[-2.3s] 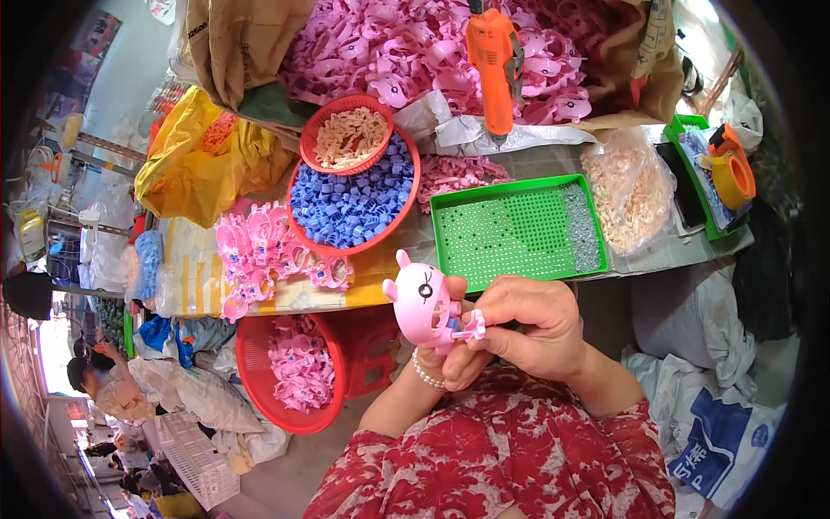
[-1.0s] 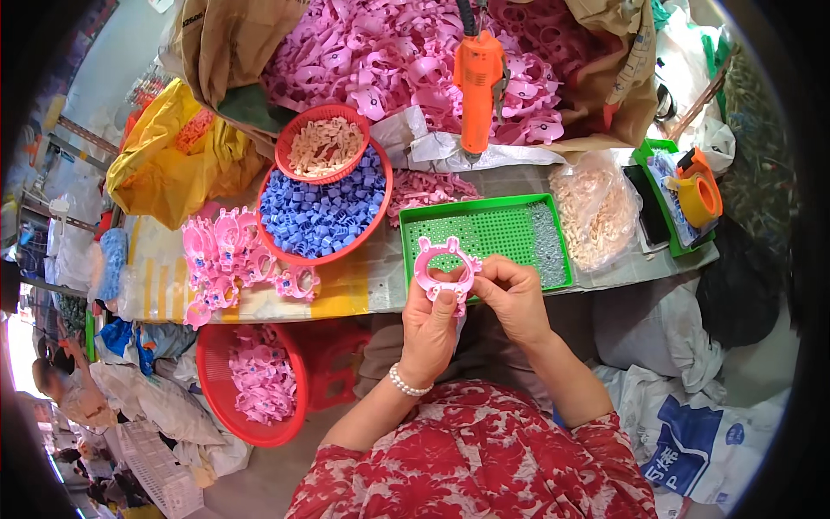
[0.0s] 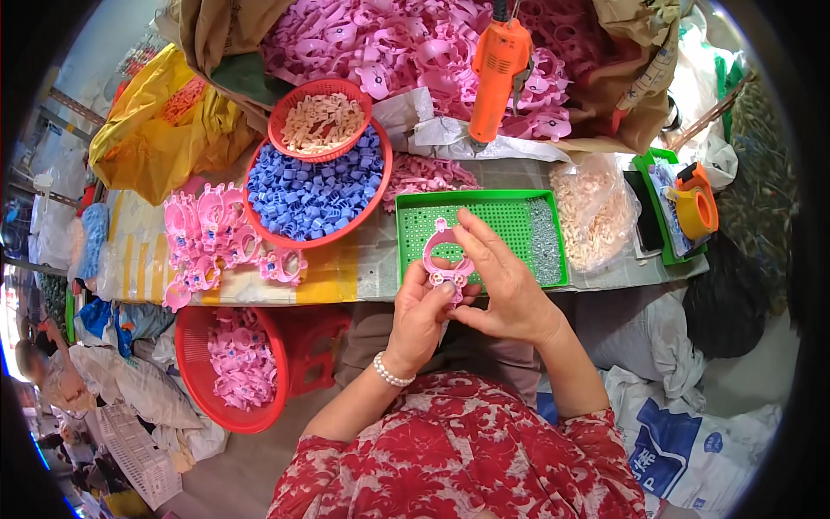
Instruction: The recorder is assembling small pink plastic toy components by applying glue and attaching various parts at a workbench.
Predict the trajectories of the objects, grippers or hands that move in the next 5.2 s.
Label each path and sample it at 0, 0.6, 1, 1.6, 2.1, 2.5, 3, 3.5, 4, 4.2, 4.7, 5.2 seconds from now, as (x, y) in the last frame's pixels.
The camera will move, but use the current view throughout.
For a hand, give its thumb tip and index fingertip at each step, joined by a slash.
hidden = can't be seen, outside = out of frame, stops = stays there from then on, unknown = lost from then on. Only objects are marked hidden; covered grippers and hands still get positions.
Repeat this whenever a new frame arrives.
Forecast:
pink bunny-face toy shell: (449, 262) (413, 250) (393, 244) (424, 249) (425, 255) (428, 254) (438, 255) (442, 255) (441, 255) (439, 256) (440, 254) (387, 242)
orange electric screwdriver: (498, 80) (498, 80) (504, 88) (543, 180) (539, 206) (539, 207) (572, 223) (533, 259) (516, 245) (513, 248) (571, 251) (534, 135)
left hand: (441, 275)/(446, 262) (423, 275)/(418, 258) (402, 269)/(397, 251) (435, 284)/(424, 259) (438, 287)/(426, 263) (440, 289)/(427, 264) (451, 287)/(438, 262) (455, 285)/(443, 260) (456, 285)/(444, 262) (458, 285)/(442, 263) (453, 287)/(440, 262) (400, 277)/(389, 245)
right hand: (456, 306)/(459, 228) (515, 191)/(539, 127) (504, 128)/(496, 100) (495, 216)/(505, 195) (498, 225)/(502, 211) (500, 225)/(503, 209) (538, 250)/(531, 213) (514, 303)/(493, 238) (491, 281)/(484, 234) (471, 277)/(475, 238) (519, 290)/(512, 229) (497, 154)/(504, 154)

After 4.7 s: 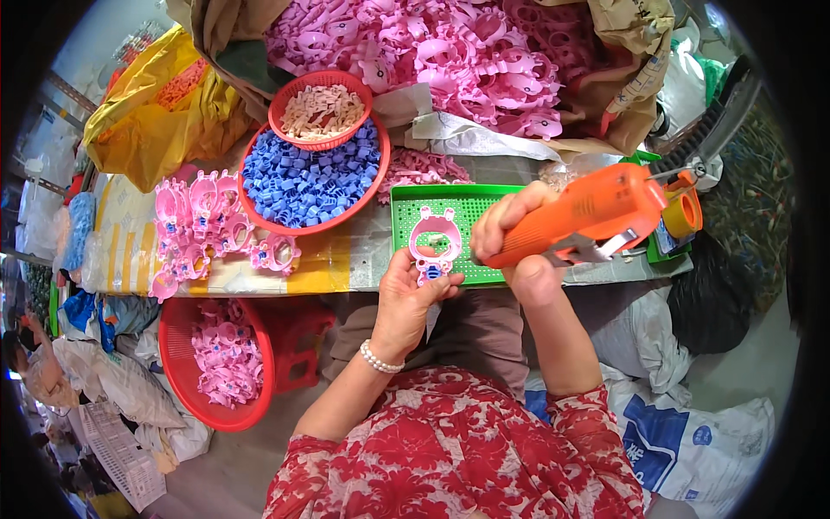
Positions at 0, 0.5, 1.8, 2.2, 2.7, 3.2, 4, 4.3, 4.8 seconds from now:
pink bunny-face toy shell: (434, 244) (384, 230) (420, 238) (423, 237) (426, 236) (433, 241) stops
orange electric screwdriver: (577, 218) (531, 129) (495, 81) stops
small beige plastic connector: hidden (445, 220) (442, 250) (422, 256) (416, 260) (421, 267) (422, 265) (424, 265) hidden
left hand: (447, 276)/(434, 252) (396, 265)/(385, 233) (419, 273)/(416, 242) (426, 271)/(423, 243) (435, 276)/(426, 243) (437, 283)/(432, 247) (436, 284)/(429, 244) (431, 283)/(427, 247) (424, 267)/(424, 234)
right hand: (522, 267)/(511, 214) (493, 148)/(499, 149) (453, 250)/(442, 238) (434, 263)/(431, 254) (434, 266)/(432, 259) (436, 267)/(432, 258) (438, 272)/(443, 269) (431, 271)/(442, 265) (437, 265)/(459, 263)

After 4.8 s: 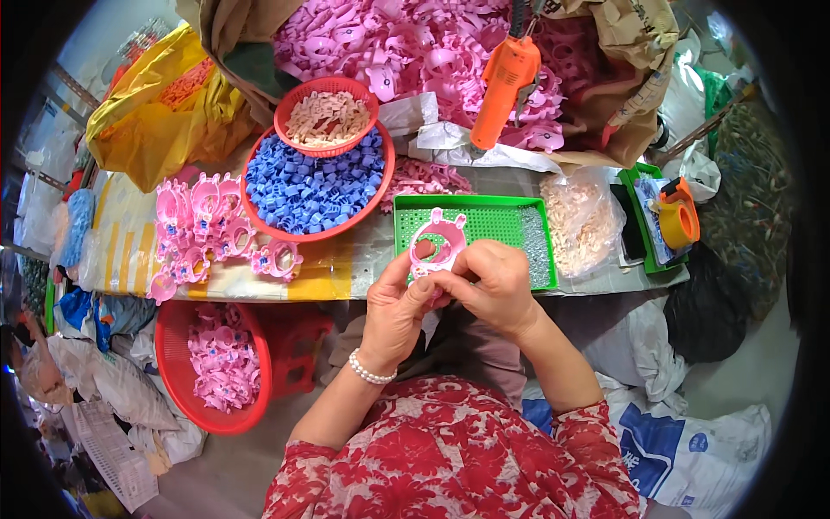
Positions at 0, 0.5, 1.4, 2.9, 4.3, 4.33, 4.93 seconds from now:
pink bunny-face toy shell: (437, 247) (371, 230) (379, 279) (387, 333) (419, 337) (417, 337) (409, 328)
small pink toy arm: hidden hidden (464, 222) (438, 310) (446, 310) stops
left hand: (428, 276)/(428, 243) (359, 248)/(359, 213) (368, 289)/(384, 243) (322, 306)/(408, 319) (390, 338)/(436, 322) (384, 337)/(434, 321) (340, 308)/(436, 326)
right hand: (440, 274)/(462, 273) (502, 195)/(505, 194) (477, 213)/(476, 205) (427, 335)/(443, 307) (448, 336)/(447, 310) stops

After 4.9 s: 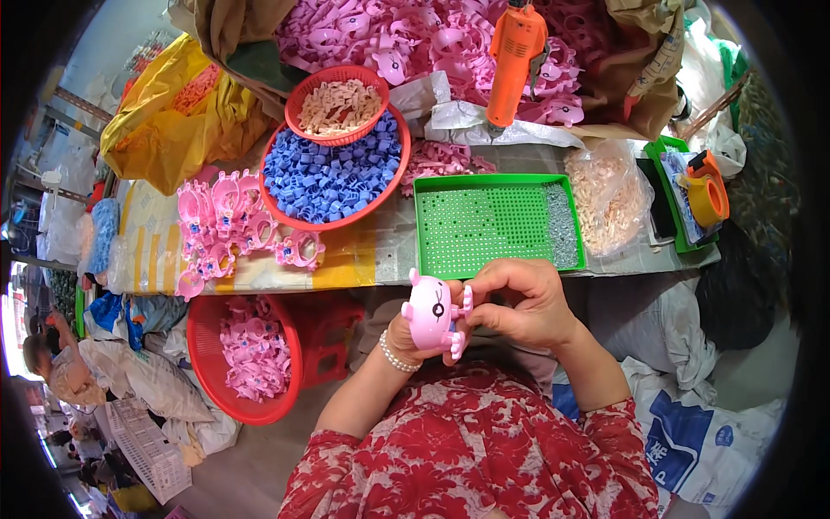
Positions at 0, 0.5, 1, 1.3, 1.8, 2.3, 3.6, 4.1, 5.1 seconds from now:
pink bunny-face toy shell: (432, 313) (442, 313) (435, 304) (470, 285) (456, 271) (436, 247) (451, 256) (469, 249) (475, 257)
orange electric screwdriver: (514, 65) (514, 65) (514, 65) (514, 65) (514, 65) (543, 118) (544, 162) (590, 162) (536, 226)
left hand: (362, 295)/(459, 310) (406, 311)/(459, 275) (388, 294)/(460, 268) (458, 303)/(477, 261) (446, 288)/(442, 242) (433, 270)/(416, 227) (452, 287)/(439, 238) (469, 283)/(451, 232) (484, 291)/(469, 238)
right hand: (471, 321)/(472, 295) (475, 311)/(479, 289) (475, 310)/(481, 287) (482, 280)/(487, 272) (530, 102)/(535, 72) (522, 170)/(523, 127) (501, 182)/(513, 175) (540, 187)/(550, 168) (502, 275)/(512, 228)

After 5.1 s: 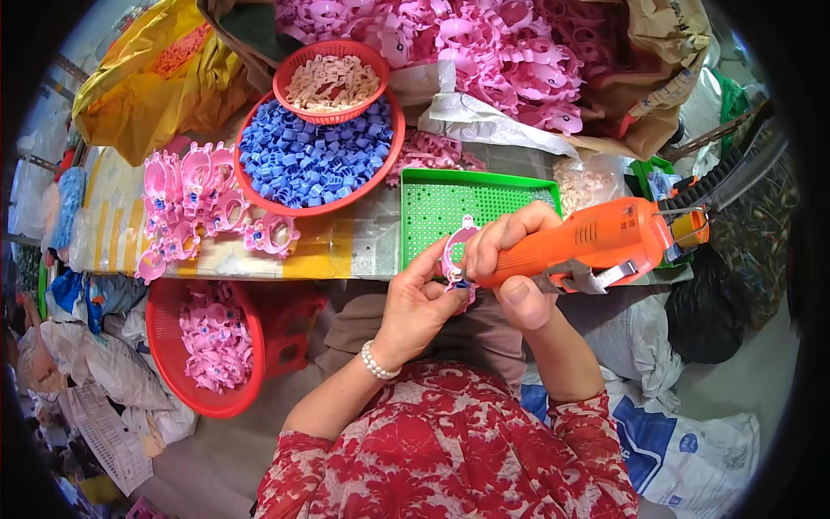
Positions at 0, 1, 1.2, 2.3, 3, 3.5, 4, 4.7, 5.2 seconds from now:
pink bunny-face toy shell: (459, 257) (458, 253) (457, 253) (378, 238) (420, 258) (432, 257) (428, 258) (429, 243) (443, 233)
orange electric screwdriver: (577, 247) (576, 259) (573, 268) (553, 81) (533, 69) stops
small pink toy arm: hidden hidden hidden (412, 226) (449, 243) (453, 244) (453, 241) hidden hidden
left hand: (466, 293)/(453, 236) (469, 291)/(453, 232) (467, 290)/(450, 233) (382, 257)/(404, 221) (411, 262)/(432, 231) (417, 263)/(438, 241) (423, 267)/(445, 243) (404, 252)/(418, 228) (437, 275)/(430, 233)
right hand: (506, 285)/(513, 234) (499, 288)/(512, 241) (491, 286)/(504, 247) (511, 113)/(529, 105) (445, 265)/(458, 256) (451, 264)/(456, 254) (449, 264)/(450, 259) (449, 280)/(448, 260) (451, 274)/(450, 256)

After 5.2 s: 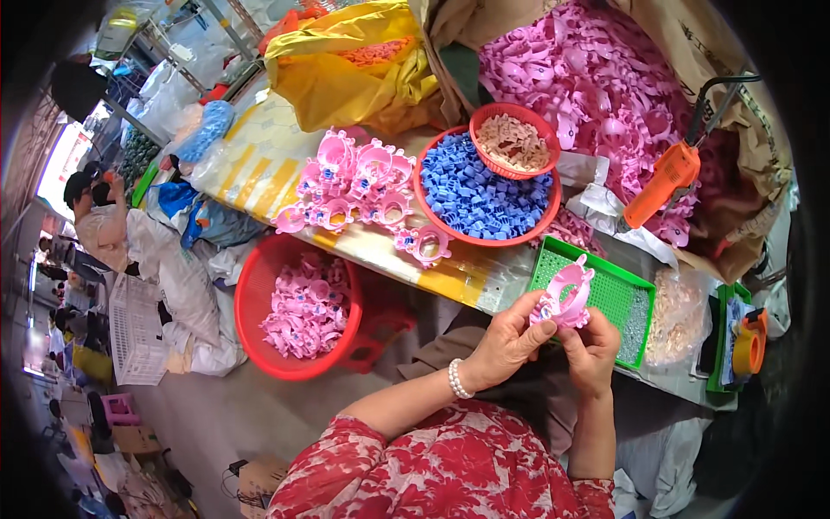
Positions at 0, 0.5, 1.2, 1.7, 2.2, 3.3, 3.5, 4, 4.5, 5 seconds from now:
pink bunny-face toy shell: (565, 296) (557, 294) (339, 182) (345, 163) hidden hidden hidden hidden hidden hidden
bunch of assembled pink toy shells: (353, 183) (353, 183) (353, 183) (358, 181) (355, 170) (350, 161) (349, 160) (350, 162) (359, 160) (359, 160)
left hand: (552, 326)/(554, 293) (547, 327)/(544, 291) (362, 184)/(330, 184) (370, 166)/(326, 145) (357, 152)/(313, 128) unknown
right hand: (560, 330)/(563, 316) (554, 325)/(553, 317) (560, 321)/(557, 324) (556, 322)/(554, 325) (559, 330)/(558, 334) (565, 337)/(564, 339) (571, 339)/(570, 343) (568, 349)/(566, 350) (579, 353)/(576, 355) (573, 365)/(569, 367)

